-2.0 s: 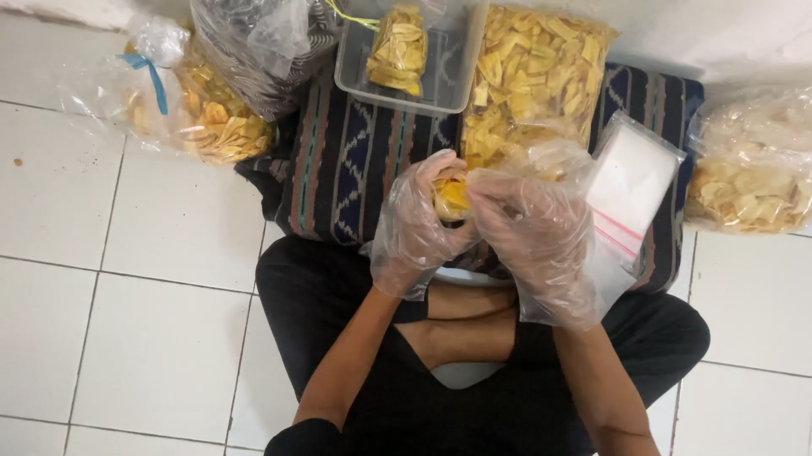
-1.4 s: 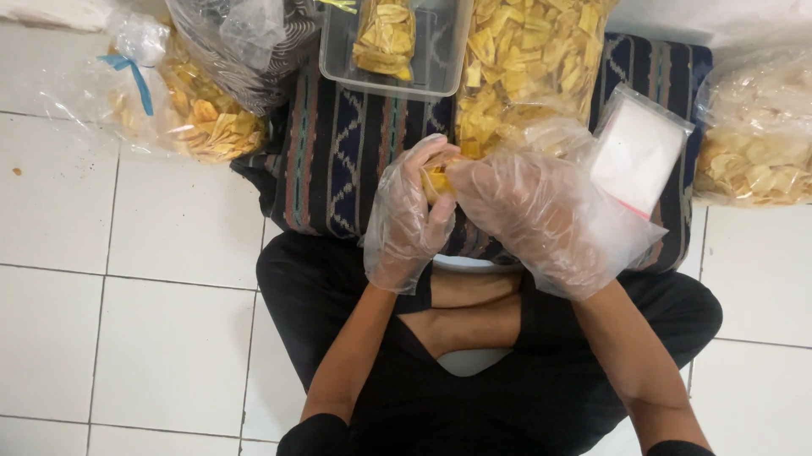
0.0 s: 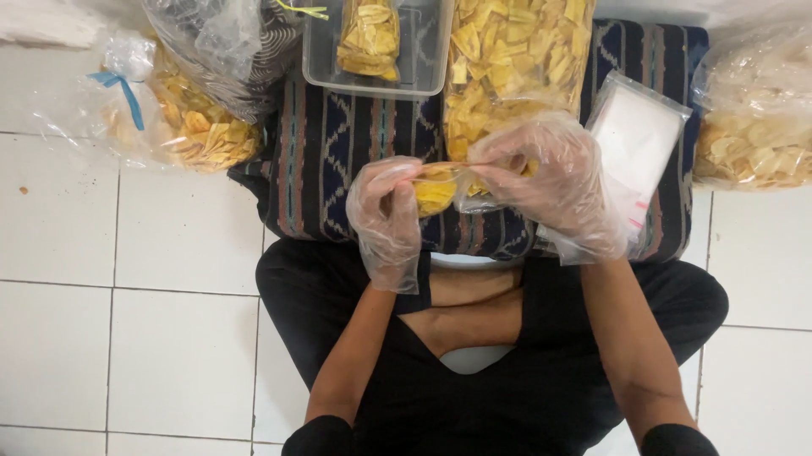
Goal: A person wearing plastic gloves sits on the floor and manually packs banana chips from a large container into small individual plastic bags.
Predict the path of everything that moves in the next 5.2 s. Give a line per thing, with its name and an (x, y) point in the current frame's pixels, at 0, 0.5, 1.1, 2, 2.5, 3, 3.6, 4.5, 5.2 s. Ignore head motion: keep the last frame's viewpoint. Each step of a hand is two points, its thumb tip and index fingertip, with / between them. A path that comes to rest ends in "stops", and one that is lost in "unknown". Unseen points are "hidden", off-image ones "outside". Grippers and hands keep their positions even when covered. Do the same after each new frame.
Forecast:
small zip bag of banana chips: (435, 190) (440, 192) (459, 201) (453, 200) (445, 201) (449, 204) (444, 206) (431, 204) (429, 182)
left hand: (404, 183)/(411, 174) (422, 188)/(424, 170) (464, 193)/(455, 186) (454, 200)/(452, 192) (447, 195)/(447, 183) (452, 205)/(449, 196) (440, 197)/(439, 196) (427, 197)/(419, 199) (455, 213)/(434, 155)
right hand: (468, 163)/(485, 154) (466, 176)/(478, 177) (474, 190)/(486, 189) (462, 183)/(489, 183) (457, 192)/(469, 193) (459, 183)/(477, 193) (462, 183)/(469, 198) (441, 193)/(455, 200) (447, 176)/(463, 169)

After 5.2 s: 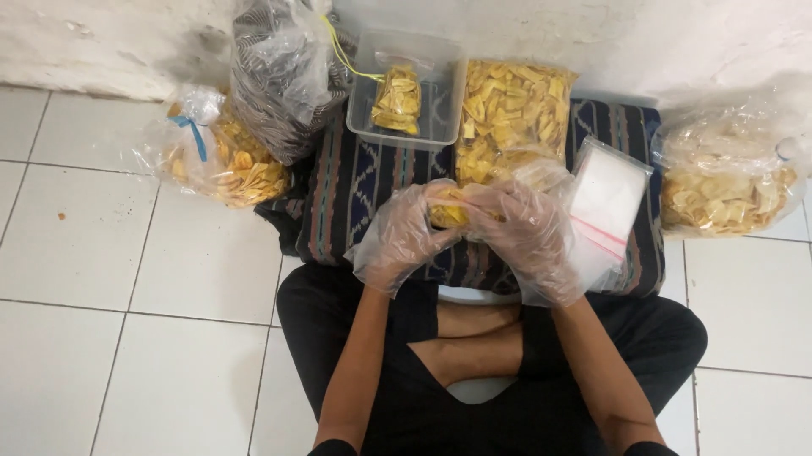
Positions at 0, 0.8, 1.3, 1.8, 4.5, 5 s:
small zip bag of banana chips: (450, 209) (541, 220) (513, 211) (503, 133) (436, 61) (429, 66)
small zip bag of banana chips: (397, 98) (397, 98) (397, 98) (411, 80) hidden (396, 63)
left hand: (470, 236)/(455, 188) (545, 252)/(545, 189) (460, 132)/(453, 99) (430, 93)/(404, 103) (344, 5)/(350, 4) outside
right hand: (466, 204)/(479, 199) (490, 235)/(526, 209) (490, 233)/(517, 210) (486, 166)/(514, 133) (427, 70)/(431, 34) (436, 67)/(450, 53)

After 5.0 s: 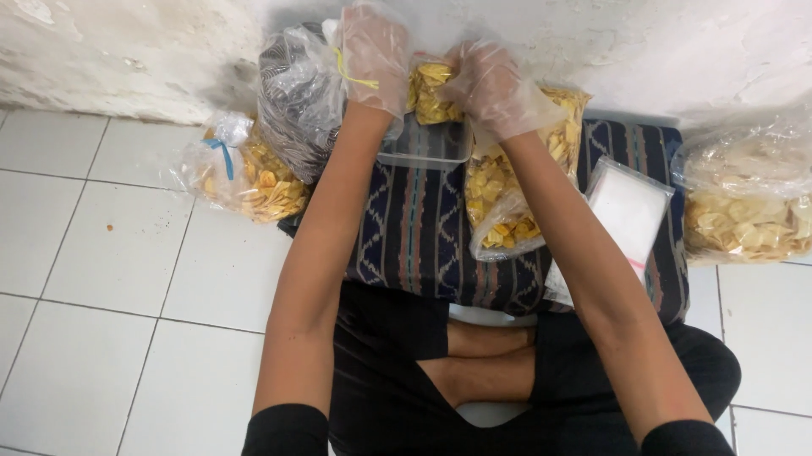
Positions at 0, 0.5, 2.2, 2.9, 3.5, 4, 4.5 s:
left hand: (358, 19)/(367, 26) (461, 117)/(450, 111) (505, 207)/(529, 189) (512, 213)/(513, 178) (531, 234)/(532, 230) (559, 260)/(554, 260) (587, 290)/(583, 285)
right hand: (445, 92)/(458, 79) (454, 98)/(489, 64) (585, 263)/(600, 236) (607, 258)/(600, 238) (563, 316)/(589, 265) (577, 293)/(593, 280) (581, 275)/(594, 275)

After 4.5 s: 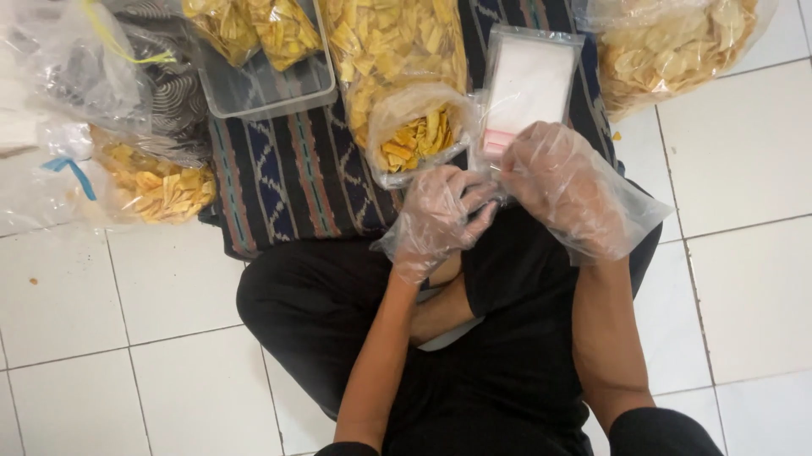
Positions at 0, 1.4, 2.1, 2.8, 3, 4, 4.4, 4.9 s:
empty clear zip bag: (488, 177) (493, 163) (478, 175) (443, 178) (439, 164) (423, 175) (431, 164) (421, 171)
left hand: (495, 203)/(491, 197) (489, 178)/(492, 191) (463, 166)/(457, 172) (426, 230)/(433, 216) (384, 202)/(393, 185) (419, 188)/(421, 186) (428, 194)/(423, 170) (423, 182)/(416, 173)
right hand: (498, 181)/(511, 177) (514, 141)/(511, 128) (506, 194)/(516, 126) (454, 152)/(465, 144) (445, 142)/(460, 135) (411, 199)/(429, 181) (420, 184)/(438, 160) (421, 185)/(429, 175)

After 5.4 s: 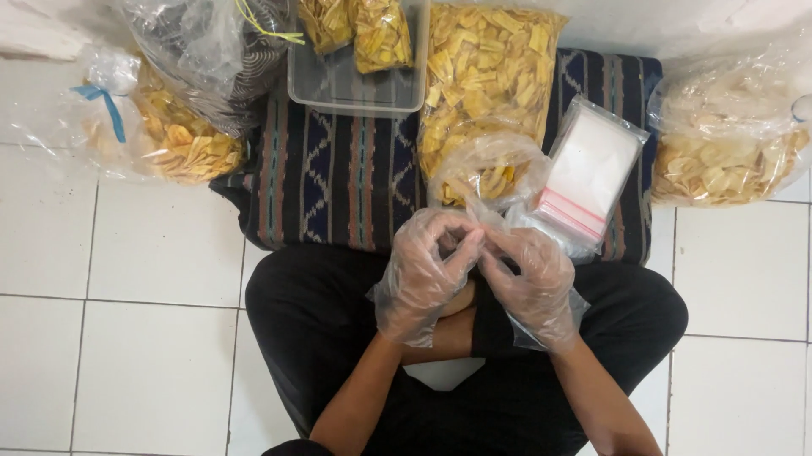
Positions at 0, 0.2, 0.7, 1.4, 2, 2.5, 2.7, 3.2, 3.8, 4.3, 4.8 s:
empty clear zip bag: (488, 220) (485, 219) (488, 220) (506, 210) (502, 217) (502, 215) (499, 214) (498, 211) (495, 210) (491, 208) (492, 216)
left hand: (486, 230)/(479, 229) (485, 230)/(477, 229) (488, 233)/(483, 236) (493, 238)/(487, 244) (494, 233)/(487, 240) (478, 232)/(457, 269) (493, 243)/(467, 272) (497, 242)/(482, 248) (492, 226)/(488, 240) (487, 225)/(477, 241) (485, 237)/(481, 256)
right hand: (478, 246)/(488, 231) (485, 241)/(490, 229) (488, 235)/(489, 232) (502, 231)/(504, 234) (494, 232)/(498, 233) (490, 229)/(493, 236) (489, 232)/(490, 239) (493, 231)/(496, 234) (489, 230)/(491, 215) (482, 234)/(484, 222) (487, 242)/(490, 237)

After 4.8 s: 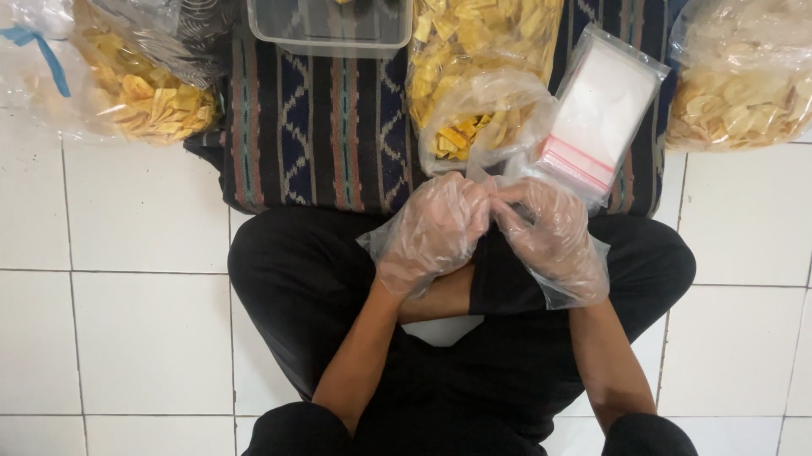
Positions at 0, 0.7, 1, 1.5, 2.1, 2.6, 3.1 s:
empty clear zip bag: (491, 171) (508, 174) (507, 180) (493, 199) (491, 198) (463, 193) (466, 204)
left hand: (484, 195)/(479, 216) (502, 211)/(475, 232) (482, 199)/(462, 231) (516, 225)/(483, 256) (501, 239)/(483, 238) (450, 173)/(442, 170) (423, 173)/(393, 175)
right hand: (486, 200)/(489, 195) (505, 183)/(504, 181) (531, 184)/(533, 190) (508, 197)/(508, 185) (479, 219)/(486, 170) (503, 227)/(481, 170) (479, 218)/(488, 178)

